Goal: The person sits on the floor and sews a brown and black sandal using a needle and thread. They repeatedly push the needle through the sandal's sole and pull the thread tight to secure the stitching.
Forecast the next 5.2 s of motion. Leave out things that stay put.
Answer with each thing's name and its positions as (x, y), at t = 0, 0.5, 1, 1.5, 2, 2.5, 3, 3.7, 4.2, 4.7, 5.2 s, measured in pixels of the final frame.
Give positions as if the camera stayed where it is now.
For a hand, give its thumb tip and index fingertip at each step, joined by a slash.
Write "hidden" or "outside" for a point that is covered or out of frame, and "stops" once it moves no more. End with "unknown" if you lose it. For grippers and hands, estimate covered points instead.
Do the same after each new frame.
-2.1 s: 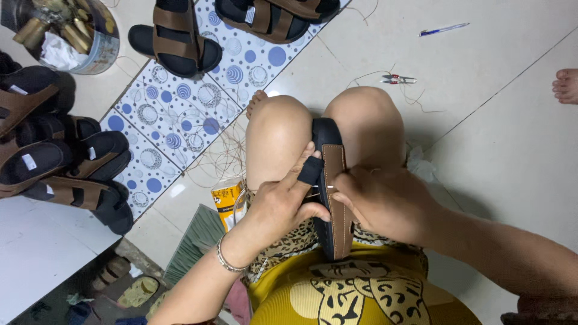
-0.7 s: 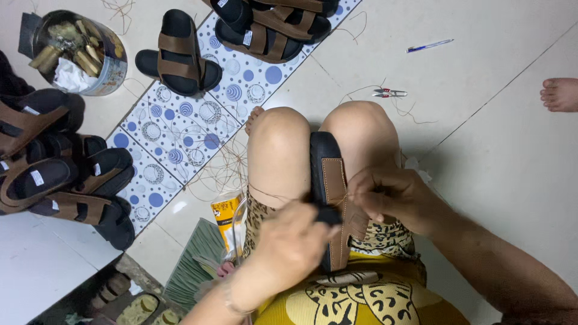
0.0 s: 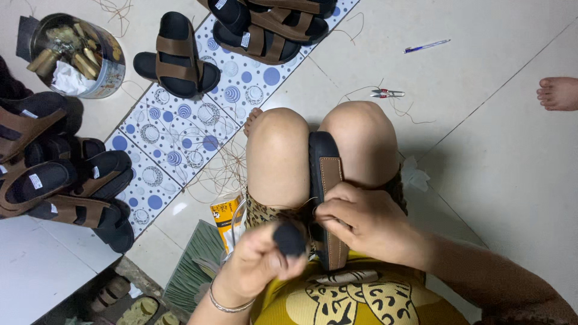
stitching awl needle: hidden hidden hidden (398, 195) (384, 204) hidden hidden (330, 188) (351, 192) (370, 191) (373, 197)
brown sewing thread: (312, 200) (343, 198) (339, 193) (336, 201) (302, 178) (316, 197) (311, 198) (311, 198) (312, 198) (329, 194) (320, 189)
left hand: (283, 262)/(297, 262) (312, 217)/(297, 232) (315, 213)/(306, 200) (287, 209)/(307, 199) (218, 108)/(237, 95) (188, 140)/(174, 150) (318, 222)/(306, 179) (327, 213)/(312, 169) (306, 218)/(300, 225) (316, 199)/(303, 203) (289, 196)/(285, 170)
right hand: (322, 220)/(321, 214) (396, 167)/(396, 162) (374, 174)/(374, 170) (378, 204)/(370, 176) (365, 206)/(353, 219) (418, 162)/(416, 158) (371, 205)/(341, 191) (352, 200)/(333, 185) (352, 203)/(346, 179) (385, 203)/(353, 168) (404, 202)/(358, 185)

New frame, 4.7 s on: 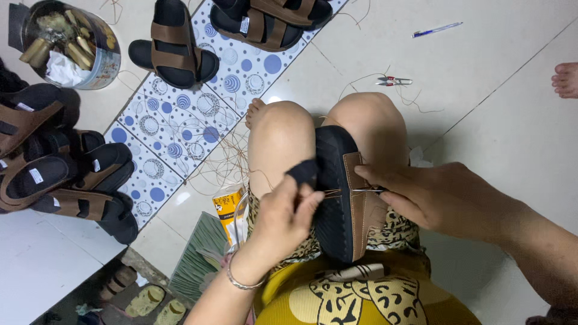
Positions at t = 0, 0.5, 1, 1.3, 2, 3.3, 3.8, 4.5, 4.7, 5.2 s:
stitching awl needle: (375, 190) (377, 195) (380, 201) (381, 205) (380, 201) (406, 216) (391, 197) (375, 177) (371, 176) (369, 179)
brown sewing thread: (331, 192) (322, 187) (315, 186) (342, 192) (324, 191) (331, 191) (308, 161) (316, 182) hidden hidden
left hand: (318, 197)/(304, 202) (290, 195)/(285, 169) (240, 177)/(217, 155) (351, 211)/(321, 215) (333, 302)/(317, 292) (250, 147)/(266, 132) (225, 65)/(240, 71) (330, 205)/(311, 128) (330, 205)/(312, 131) (334, 201)/(309, 162)
right hand: (390, 201)/(357, 165) (410, 200)/(362, 183) (435, 157)/(416, 141) (355, 200)/(351, 202) (349, 216)/(349, 218) (381, 215)/(385, 226) (383, 164)/(385, 172) (375, 193)/(347, 176) (371, 195)/(345, 177) (396, 193)/(345, 177)

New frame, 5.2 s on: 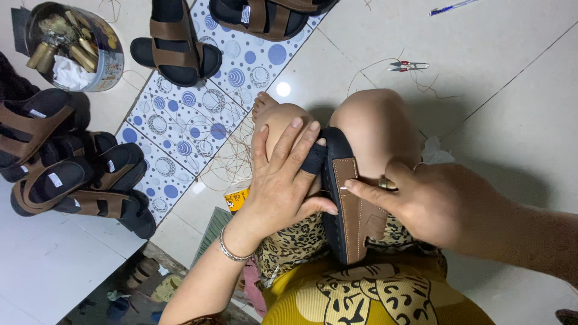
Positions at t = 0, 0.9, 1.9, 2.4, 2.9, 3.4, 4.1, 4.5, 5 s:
brown and black sandal: (345, 195) (351, 202) (354, 203) (351, 205) (350, 201) stops
stitching awl needle: (381, 182) (370, 191) (413, 188) (387, 205) (567, 96) (429, 229) (404, 196) (393, 181) (347, 178)
brown sewing thread: hidden (337, 202) (323, 196) (330, 199) (355, 192) (367, 199) (332, 183) (387, 157) (361, 174)
left hand: (343, 212)/(316, 169) (332, 244)/(329, 247) (381, 243)/(349, 253) (339, 285)/(329, 271) (326, 238)/(304, 248) (293, 137)/(294, 133) (179, 119)/(162, 120) (346, 217)/(327, 137) (349, 208)/(326, 147)
right hand: (410, 197)/(355, 181) (370, 198)/(358, 180) (385, 199)/(392, 207) (359, 211)/(339, 204) (559, 78)/(557, 110) (397, 224)/(391, 229) (474, 137)/(475, 106) (393, 196)/(360, 180) (356, 185)/(366, 180)

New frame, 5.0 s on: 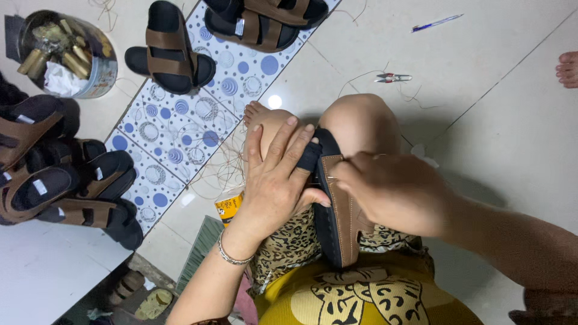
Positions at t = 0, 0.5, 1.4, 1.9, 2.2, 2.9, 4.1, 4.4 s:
stitching awl needle: (335, 178) (357, 182) (389, 194) (389, 197) (389, 198) (388, 202) (373, 177) (370, 172)
brown sewing thread: (349, 174) (324, 192) (318, 184) (337, 180) (338, 179) (301, 162) (314, 179) (314, 179)
left hand: (337, 204)/(315, 148) (322, 239)/(322, 234) (290, 192)/(259, 159) (311, 201)/(306, 202) (299, 226)/(270, 242) (213, 63)/(231, 51) (330, 208)/(310, 151) (335, 201)/(307, 159)
right hand: (343, 184)/(353, 180) (356, 192)/(350, 171) (363, 205)/(375, 215) (372, 172)/(377, 172) (372, 166)/(385, 155) (355, 197)/(350, 211) (364, 193)/(334, 171) (378, 188)/(335, 167)

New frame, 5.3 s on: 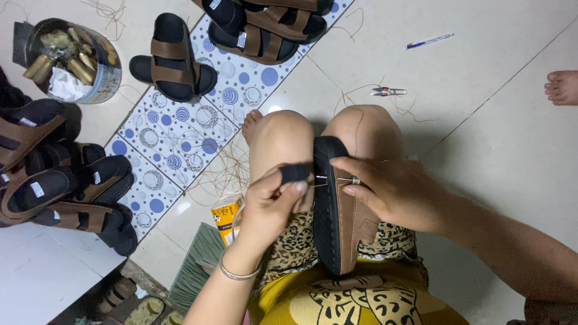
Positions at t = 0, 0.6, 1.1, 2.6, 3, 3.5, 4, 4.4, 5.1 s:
stitching awl needle: (352, 180) (422, 174) (388, 150) hidden hidden (358, 189) (538, 91) (504, 99) (440, 116)
brown sewing thread: (318, 185) (345, 175) (304, 175) (301, 176) (310, 173) (304, 177) (341, 181) (332, 189) (300, 160)
left hand: (303, 184)/(306, 191) (305, 186)/(292, 164) (352, 187)/(333, 197) (344, 200)/(325, 208) (333, 233)/(311, 235) (320, 233)/(309, 226) (306, 226)/(278, 239) (283, 125)/(288, 115) (200, 119)/(184, 104)
right hand: (346, 185)/(332, 157) (415, 185)/(393, 143) (366, 153)/(360, 153) (373, 163)/(369, 173) (381, 159)/(360, 168) (332, 193)/(316, 186) (508, 85)/(501, 80) (362, 205)/(365, 210) (435, 125)/(439, 83)

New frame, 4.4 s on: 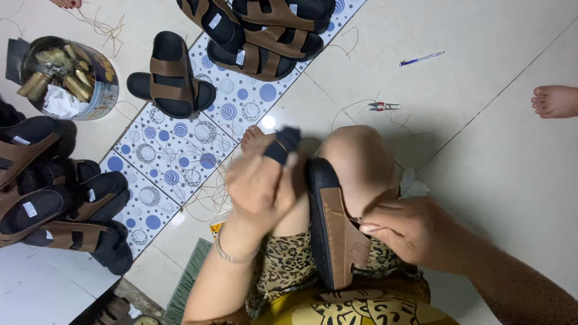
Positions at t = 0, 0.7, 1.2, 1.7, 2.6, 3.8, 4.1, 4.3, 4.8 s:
stitching awl needle: (497, 121) (437, 137) hidden hidden (347, 193) (382, 166) (536, 105) hidden hidden
brown sewing thread: (336, 213) (301, 180) (305, 187) (310, 194) (319, 196) (332, 186) (338, 192) (336, 197) (310, 177)
left hand: (288, 153)/(292, 142) (200, 140)/(184, 126) (318, 219)/(311, 163) (324, 216)/(305, 176) (320, 209)/(317, 203) (308, 216)/(291, 230) (313, 249)/(301, 262) (303, 177)/(309, 198) (242, 58)/(259, 57)
right hand: (364, 227)/(367, 230) (432, 146)/(435, 106) (371, 202)/(333, 188) (355, 202)/(323, 186) (346, 202)/(337, 178) (368, 158)/(368, 156) (513, 88)/(508, 77) (365, 206)/(353, 205) (345, 189)/(342, 211)

